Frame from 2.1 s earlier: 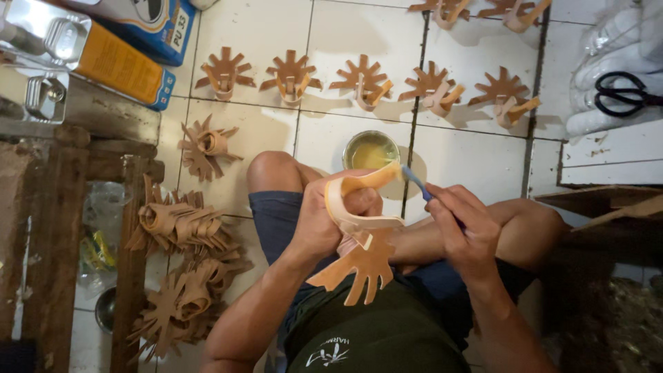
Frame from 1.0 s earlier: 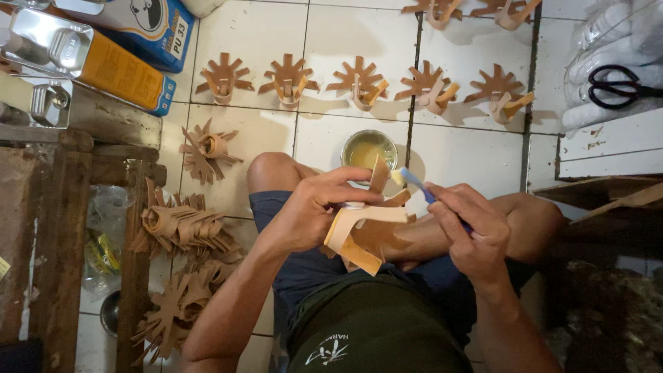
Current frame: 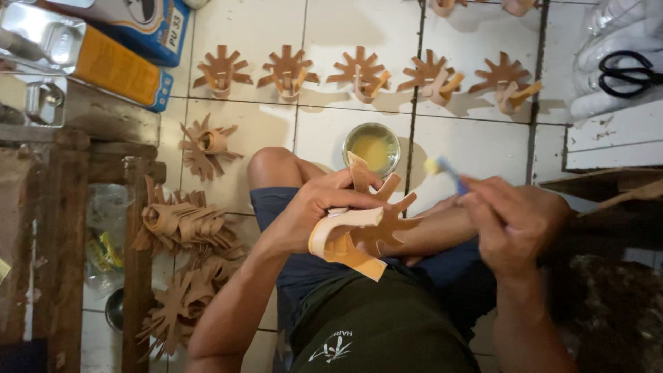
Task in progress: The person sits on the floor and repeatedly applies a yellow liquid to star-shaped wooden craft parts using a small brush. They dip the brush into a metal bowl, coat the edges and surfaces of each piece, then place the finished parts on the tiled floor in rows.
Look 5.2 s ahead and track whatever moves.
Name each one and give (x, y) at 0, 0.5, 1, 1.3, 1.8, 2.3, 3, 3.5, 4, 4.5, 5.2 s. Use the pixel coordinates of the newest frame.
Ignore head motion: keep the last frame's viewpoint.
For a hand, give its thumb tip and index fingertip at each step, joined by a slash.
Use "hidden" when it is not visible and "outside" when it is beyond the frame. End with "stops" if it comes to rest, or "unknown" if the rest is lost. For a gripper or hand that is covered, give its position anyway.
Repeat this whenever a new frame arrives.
blue toothbrush: (460, 185) (439, 187) (445, 194) (443, 178) (462, 180) (432, 200) (431, 198) (432, 206) (399, 164) (431, 165) (432, 184)
tan star-shaped piece with looped strap: (365, 222) (373, 226) (370, 220) (367, 223) (378, 207) (362, 226) (356, 223) (356, 228) (338, 221) (309, 207) (344, 199)
left hand: (370, 236)/(386, 204) (376, 246)/(395, 214) (366, 217)/(384, 212) (358, 221)/(377, 218) (322, 189)/(345, 183) (373, 230)/(375, 203) (366, 224)/(377, 200) (367, 229)/(382, 202) (343, 225)/(343, 186) (314, 205)/(322, 184) (353, 200)/(361, 178)
right hand: (469, 193)/(465, 178) (457, 196)/(453, 178) (458, 206)/(450, 194) (454, 193)/(451, 177) (439, 189)/(445, 185) (439, 208)/(432, 190) (442, 206)/(437, 192) (447, 207)/(439, 194) (407, 173)/(403, 161) (439, 173)/(442, 177) (442, 195)/(434, 176)

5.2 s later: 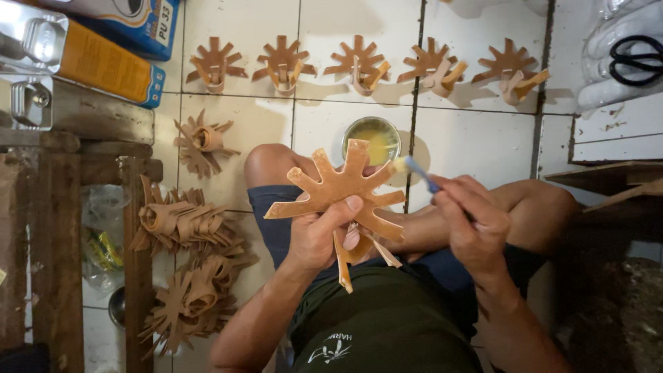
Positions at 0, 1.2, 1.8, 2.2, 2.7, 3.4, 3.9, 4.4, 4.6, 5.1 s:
blue toothbrush: (432, 184) (456, 170) (439, 200) (445, 171) (428, 209) (525, 165) (449, 154) (381, 189) (384, 100) outside
tan star-shaped piece with looped strap: (342, 200) (337, 191) (341, 174) (347, 175) (323, 173) (331, 168) (333, 173) (371, 139) (366, 53) outside
left hand: (351, 202)/(358, 178) (350, 193)/(365, 170) (342, 161)/(373, 170) (350, 165)/(376, 179) (359, 190)/(351, 177) (339, 171)/(353, 176) (333, 174)/(349, 181) (344, 140)/(363, 131) (314, 147)/(308, 125) (300, 142)/(297, 136)
right hand: (443, 195)/(435, 176) (466, 182)/(460, 170) (450, 201)/(445, 185) (464, 188)/(460, 173) (444, 216)/(438, 204) (517, 169)/(503, 160) (449, 168)/(450, 153) (392, 191)/(384, 170) (376, 102)/(377, 85) outside

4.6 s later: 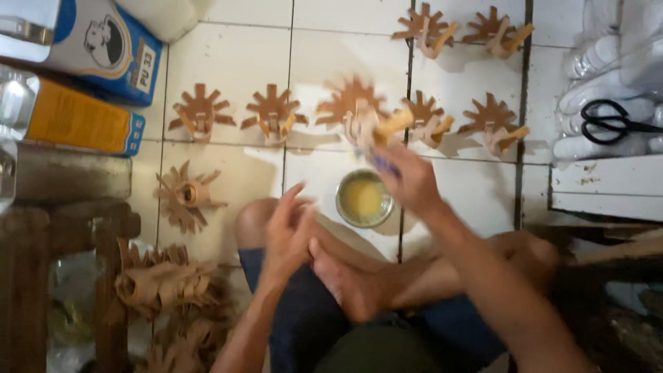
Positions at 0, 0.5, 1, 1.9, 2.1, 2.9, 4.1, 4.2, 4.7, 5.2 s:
blue toothbrush: (383, 164) (353, 52) (401, 151) (415, 218) (389, 222) (443, 207) (447, 237) (457, 232) (441, 252) (428, 267)
tan star-shaped piece with looped strap: (363, 114) (354, 28) (356, 44) stops
tan star-shaped piece with looped strap: (191, 195) (191, 195) (191, 195) (178, 226) (230, 241) (322, 287) (397, 312) (397, 313) (396, 321) (378, 303)
left hand: (313, 210)/(305, 186) (295, 199)/(292, 193) (300, 200)/(296, 192) (179, 222)/(176, 218) (224, 253)/(220, 248) (301, 260)/(308, 245) (398, 275)/(404, 257) (401, 278)/(408, 260) (394, 283)/(404, 267) (382, 270)/(378, 266)
right hand: (375, 165)/(376, 149) (348, 54)/(351, 51) (388, 150)/(392, 137) (401, 224)/(398, 222) (378, 229)/(375, 221) (453, 213)/(449, 211) (425, 246)/(419, 244) (432, 246)/(424, 246) (404, 258)/(422, 263) (413, 292)/(412, 261)

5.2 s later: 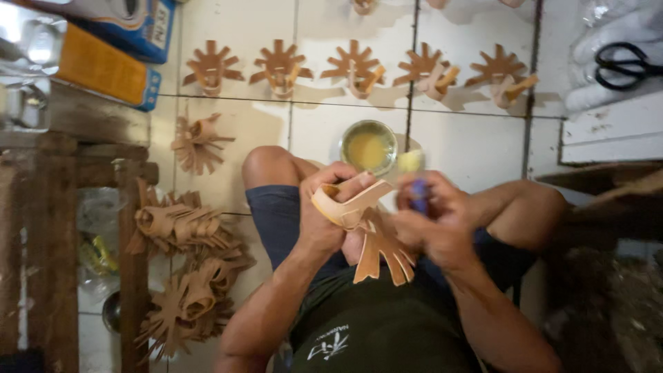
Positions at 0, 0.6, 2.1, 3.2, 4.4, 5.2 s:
blue toothbrush: (417, 192) (424, 179) (472, 172) (411, 185) (451, 193) (444, 194)
tan star-shaped piece with looped strap: (368, 223) (358, 222) (359, 203) (359, 233) (366, 222) (357, 217)
left hand: (371, 188)/(368, 187) (353, 188)/(359, 180) (349, 211)/(347, 191) (352, 233)/(374, 212) (366, 233)/(386, 206) (362, 227)/(370, 210)
right hand: (401, 215)/(402, 188) (434, 192)/(430, 172) (478, 181)/(467, 165) (429, 192)/(424, 177) (469, 205)/(462, 189) (458, 200)/(455, 183)

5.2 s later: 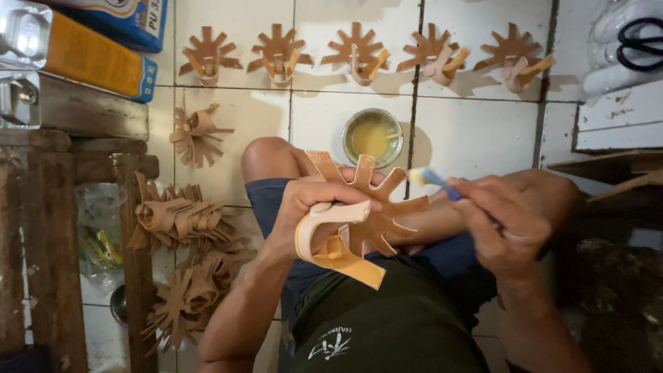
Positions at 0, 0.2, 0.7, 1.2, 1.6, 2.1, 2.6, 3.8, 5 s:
blue toothbrush: (450, 190) (448, 182) (459, 170) (449, 179) (444, 162) (437, 188) (449, 186) (482, 152) (382, 145)
tan star-shaped piece with looped strap: (357, 216) (357, 216) (375, 214) (377, 220) (349, 209) (355, 216) (349, 220) (341, 201) (306, 186)
left hand: (362, 225)/(371, 208) (365, 222)/(374, 206) (373, 230)/(384, 206) (378, 233)/(382, 225) (354, 214)/(361, 207) (365, 225)/(374, 185) (359, 227)/(372, 186) (345, 196)/(349, 150) (312, 191)/(332, 184)
right hand: (465, 195)/(461, 178) (460, 190)/(455, 173) (431, 182)/(429, 181) (422, 193)/(424, 186) (461, 175)/(450, 158) (450, 195)/(445, 178) (459, 189)/(453, 183) (492, 167)/(481, 157) (387, 156)/(390, 157)

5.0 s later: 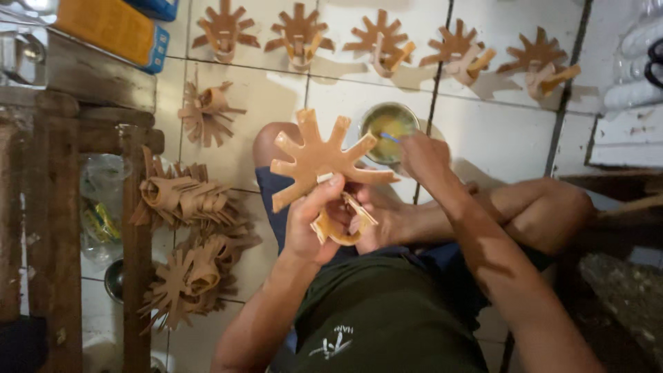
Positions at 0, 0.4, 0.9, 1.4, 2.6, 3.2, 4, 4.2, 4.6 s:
blue toothbrush: (397, 141) (507, 157) (460, 171) (461, 163) (487, 151) (372, 125) outside outside (393, 127)
tan star-shaped piece with looped strap: (327, 176) (329, 158) (356, 158) (365, 157) (337, 155) (340, 72) outside stops
left hand: (334, 182)/(354, 177) (332, 158)/(361, 156) (356, 155)/(393, 163) (363, 152)/(396, 168) (357, 170)/(360, 159) (322, 121)/(320, 99) (309, 127)/(307, 102) (310, 123)/(307, 101) (313, 117)/(309, 102)
right hand: (401, 152)/(404, 153) (512, 172)/(513, 165) (465, 183)/(465, 163) (477, 185)/(474, 168) (485, 167)/(482, 153) (360, 124)/(361, 112) outside outside (383, 129)/(383, 120)

